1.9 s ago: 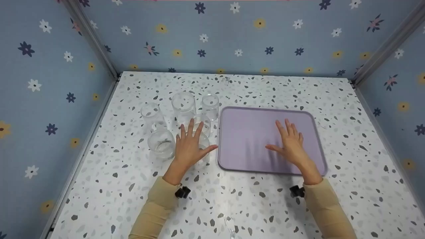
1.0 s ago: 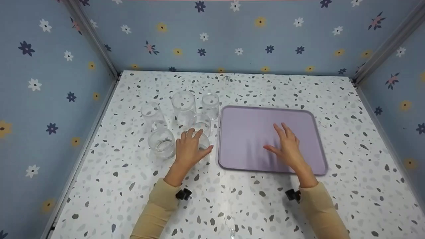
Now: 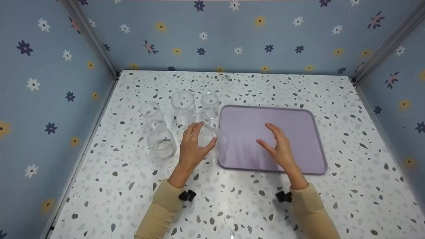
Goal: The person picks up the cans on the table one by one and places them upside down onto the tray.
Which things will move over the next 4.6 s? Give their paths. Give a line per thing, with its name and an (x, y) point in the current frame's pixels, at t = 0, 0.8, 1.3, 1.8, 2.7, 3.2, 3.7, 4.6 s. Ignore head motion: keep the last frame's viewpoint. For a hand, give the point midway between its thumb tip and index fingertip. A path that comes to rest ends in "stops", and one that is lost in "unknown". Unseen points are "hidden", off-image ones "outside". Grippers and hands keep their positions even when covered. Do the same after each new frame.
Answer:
large clear plastic can: (211, 139) (226, 141) (232, 143) (235, 145) (236, 145) (245, 143) (257, 139) (276, 134)
left hand: (205, 127) (208, 124) (211, 127) (214, 129) (216, 130) (214, 130) (208, 125) (203, 118)
right hand: (257, 129) (249, 131) (244, 135) (242, 137) (244, 136) (251, 134) (259, 131) (273, 122)

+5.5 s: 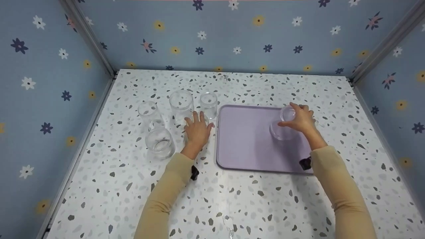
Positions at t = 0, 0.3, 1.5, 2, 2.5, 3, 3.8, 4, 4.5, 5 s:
large clear plastic can: (286, 123) (290, 121) (299, 116) stops
short clear plastic can: (197, 125) (197, 125) (197, 125) (197, 125) (197, 125) (199, 124) (208, 125) (212, 126) (223, 127) (229, 130)
left hand: (202, 114) (201, 114) (201, 115) (201, 115) (201, 115) (202, 115) (210, 114) (211, 114) (213, 115) (216, 118)
right hand: (280, 110) (283, 107) (294, 102) (293, 101) (292, 100) (283, 99) (270, 107) (266, 110) (260, 117) (251, 123)

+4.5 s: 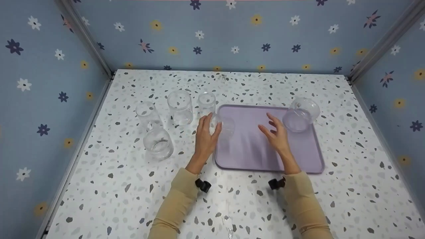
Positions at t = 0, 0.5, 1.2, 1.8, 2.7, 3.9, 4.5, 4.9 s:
short clear plastic can: (222, 127) (228, 130) (233, 134) (235, 134) (238, 129) (258, 123) (262, 117) (263, 116)
left hand: (212, 115) (214, 118) (220, 121) (221, 122) (213, 122) (176, 121) (165, 122) (161, 124)
right hand: (259, 116) (250, 122) (241, 128) (238, 128) (239, 121) (251, 112) (255, 106) (254, 106)

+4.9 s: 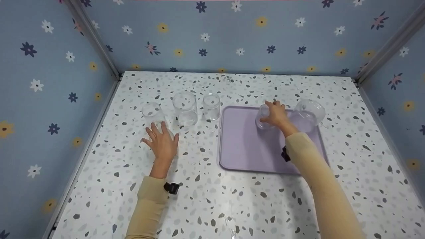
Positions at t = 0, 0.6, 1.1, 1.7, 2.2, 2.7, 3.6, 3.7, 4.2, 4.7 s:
medium clear plastic can: (163, 144) (163, 144) (164, 143) (168, 140) (180, 139) (193, 136) (210, 135) (213, 135) (224, 138) (231, 141)
left hand: (166, 125) (165, 127) (165, 127) (167, 126) (174, 123) (184, 122) (198, 121) (200, 122) (209, 125) (214, 128)

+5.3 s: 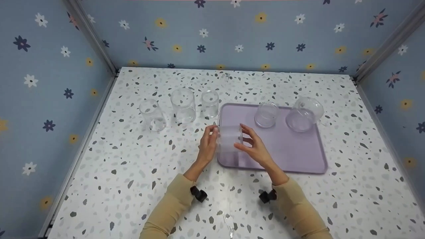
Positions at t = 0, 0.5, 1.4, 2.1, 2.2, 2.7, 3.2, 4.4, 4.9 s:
medium clear plastic can: (230, 138) (231, 136) (237, 124) (238, 118) (238, 117) (238, 115) stops
left hand: (212, 125) (213, 122) (207, 117) (210, 105) (211, 103) (211, 95) stops
right hand: (233, 131) (233, 128) (235, 117) (231, 108) (231, 107) (229, 105) stops

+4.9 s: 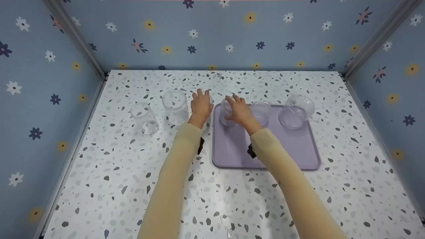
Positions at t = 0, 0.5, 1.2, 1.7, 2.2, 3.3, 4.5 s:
slim clear plastic can: (203, 106) (204, 107) (205, 111) (208, 117) (215, 121) (227, 129) (239, 135)
left hand: (205, 95) (205, 97) (205, 105) (209, 109) (214, 114) (218, 119) (217, 126)
right hand: (221, 104) (221, 104) (223, 106) (222, 111) (223, 118) (237, 121) (244, 128)

